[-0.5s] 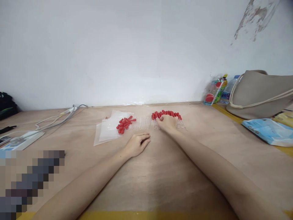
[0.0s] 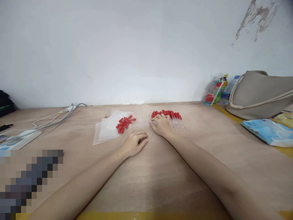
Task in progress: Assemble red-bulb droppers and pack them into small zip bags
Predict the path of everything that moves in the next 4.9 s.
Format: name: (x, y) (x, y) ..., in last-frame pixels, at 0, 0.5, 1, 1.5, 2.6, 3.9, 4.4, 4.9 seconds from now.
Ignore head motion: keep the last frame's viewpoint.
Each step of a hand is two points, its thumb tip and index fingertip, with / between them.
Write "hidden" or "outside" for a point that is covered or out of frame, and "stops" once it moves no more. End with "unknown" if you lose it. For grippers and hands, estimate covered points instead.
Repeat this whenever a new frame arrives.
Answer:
red rubber bulb: hidden hidden (125, 128) (145, 138) (149, 137) (150, 143) (150, 141) (148, 140)
clear glass dropper tube: hidden (156, 134) (163, 139) (160, 138) (158, 138) (158, 142) (157, 141) (157, 140)
left hand: (147, 140)/(149, 137) (130, 128)/(128, 121) (127, 126)/(128, 125) (147, 140)/(148, 135) (150, 138)/(151, 138) (154, 145)/(154, 144) (153, 144)/(155, 140) (152, 142)/(152, 141)
right hand: (150, 122)/(152, 122) (156, 138)/(153, 134) (161, 141)/(164, 139) (163, 139)/(161, 138) (161, 139)/(159, 139) (161, 141)/(160, 144) (158, 141)/(158, 143) (160, 140)/(161, 143)

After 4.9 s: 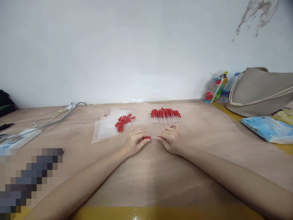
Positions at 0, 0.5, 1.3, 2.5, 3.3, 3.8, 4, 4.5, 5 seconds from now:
red rubber bulb: (146, 137) (148, 137) (172, 116) hidden hidden hidden hidden hidden hidden
red rubber bulb: hidden hidden hidden (118, 125) (134, 126) (143, 140) (148, 139) (147, 136) (148, 139)
clear glass dropper tube: hidden hidden hidden (162, 139) (160, 138) (156, 140) (156, 138) (157, 136) (157, 138)
left hand: (151, 140)/(151, 139) (148, 138)/(149, 133) (146, 138)/(150, 135) (122, 124)/(120, 124) (130, 127)/(131, 124) (146, 141)/(150, 139) (149, 140)/(151, 139) (150, 138)/(151, 137) (150, 140)/(151, 140)
right hand: (159, 138)/(160, 140) (160, 137)/(161, 140) (168, 115)/(170, 120) (160, 141)/(160, 137) (159, 142)/(159, 137) (160, 140)/(158, 137) (161, 138)/(159, 139) stops

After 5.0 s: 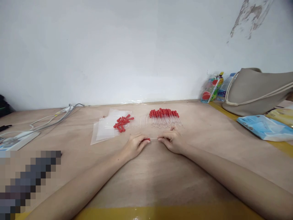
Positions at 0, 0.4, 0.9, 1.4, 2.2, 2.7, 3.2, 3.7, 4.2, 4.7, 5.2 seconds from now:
red rubber bulb: (147, 139) (147, 140) (147, 143) (148, 141) (175, 113) hidden hidden hidden hidden hidden hidden
clear glass dropper tube: (156, 139) (156, 140) (155, 141) (155, 141) (179, 119) hidden hidden hidden hidden hidden hidden
red rubber bulb: hidden hidden hidden hidden hidden hidden hidden (122, 128) (133, 128) (146, 139) (146, 136)
clear glass dropper tube: hidden hidden hidden hidden hidden hidden hidden (155, 139) (157, 138) (160, 129) (155, 133)
left hand: (149, 141)/(150, 140) (150, 142)/(150, 141) (151, 144)/(151, 143) (150, 143)/(152, 141) (149, 141)/(151, 137) (149, 141)/(152, 137) (145, 139)/(147, 136) (127, 127)/(123, 128) (132, 131)/(132, 126) (148, 139)/(149, 138) (147, 137)/(149, 136)
right hand: (160, 138)/(158, 140) (160, 138)/(159, 141) (157, 140)/(159, 144) (156, 141)/(159, 144) (175, 114)/(177, 117) (162, 118)/(162, 119) (150, 131)/(148, 128) (156, 143)/(153, 138) (155, 141)/(154, 138) (161, 134)/(159, 131) (159, 134)/(157, 135)

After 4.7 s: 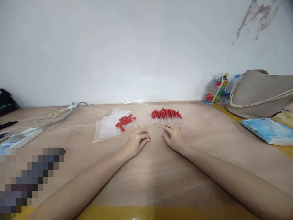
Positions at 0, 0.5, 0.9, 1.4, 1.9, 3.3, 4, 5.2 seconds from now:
red rubber bulb: (148, 139) (149, 136) (148, 134) (149, 139) (149, 142) (150, 114) stops
clear glass dropper tube: (162, 130) (158, 133) (156, 135) (157, 138) (156, 141) (150, 121) stops
left hand: (150, 139)/(151, 138) (150, 137)/(151, 136) (149, 136)/(150, 135) (150, 140)/(151, 139) (152, 143)/(153, 141) (148, 140)/(150, 134) (144, 137)/(145, 134) (148, 139)/(150, 138)
right hand: (163, 134)/(161, 131) (162, 134)/(160, 135) (160, 136)/(159, 136) (160, 138)/(158, 139) (158, 139)/(157, 142) (151, 116)/(153, 120) (151, 120)/(153, 123) (165, 138)/(164, 139)

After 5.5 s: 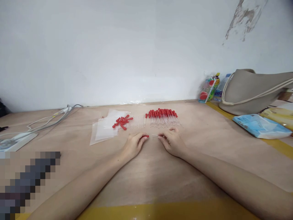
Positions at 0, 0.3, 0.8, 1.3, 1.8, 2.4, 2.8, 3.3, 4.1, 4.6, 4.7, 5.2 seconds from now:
red rubber bulb: (146, 136) (147, 136) (147, 142) (146, 138) (145, 140) (146, 143) (151, 129) (149, 114) hidden hidden hidden hidden
clear glass dropper tube: (155, 136) (155, 138) (155, 140) (155, 137) (155, 140) (154, 142) (160, 134) hidden hidden hidden hidden hidden
red rubber bulb: hidden hidden hidden hidden hidden hidden hidden hidden hidden (121, 128) (121, 127) (143, 138)
clear glass dropper tube: hidden hidden hidden hidden hidden hidden hidden hidden (143, 125) (158, 139) (157, 140) (154, 139)
left hand: (147, 138)/(149, 137) (147, 138)/(150, 137) (149, 142)/(151, 142) (148, 141)/(150, 137) (150, 142)/(150, 141) (149, 144)/(151, 143) (146, 140)/(147, 133) (143, 143)/(145, 135) (133, 133)/(134, 131) (126, 127)/(122, 129) (127, 128)/(124, 129) (146, 139)/(148, 139)
right hand: (161, 136)/(160, 138) (159, 138)/(158, 140) (159, 140)/(157, 141) (159, 138)/(158, 138) (159, 139)/(158, 141) (156, 141)/(158, 143) (161, 134)/(162, 136) (148, 118)/(151, 122) (142, 125)/(144, 128) (159, 142)/(159, 139) (157, 145)/(160, 139) (158, 139)/(157, 140)

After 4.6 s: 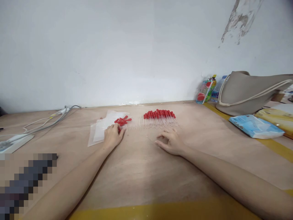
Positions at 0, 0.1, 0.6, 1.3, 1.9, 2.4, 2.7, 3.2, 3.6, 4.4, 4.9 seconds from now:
red rubber bulb: (119, 129) (120, 128) (142, 139) (143, 138) (144, 143) (144, 145) (144, 146) (150, 133) (153, 116) hidden hidden
clear glass dropper tube: (156, 140) (155, 141) (152, 139) (152, 138) (153, 141) (153, 143) (152, 144) (159, 133) hidden hidden hidden
left hand: (124, 129)/(121, 130) (125, 129)/(123, 130) (144, 140)/(146, 140) (144, 140)/(146, 139) (147, 145)/(148, 145) (148, 146)/(148, 146) (148, 147)/(149, 146) (145, 143)/(147, 136) (145, 143)/(148, 137) (142, 141)/(145, 138) (117, 126)/(112, 124)
right hand: (157, 143)/(158, 139) (155, 146)/(158, 139) (156, 140)/(156, 141) (157, 139)/(154, 140) (158, 140)/(155, 142) (156, 142)/(156, 145) (154, 142)/(156, 147) (162, 133)/(160, 134) (153, 119)/(154, 124) (141, 124)/(144, 126) (158, 137)/(157, 137)

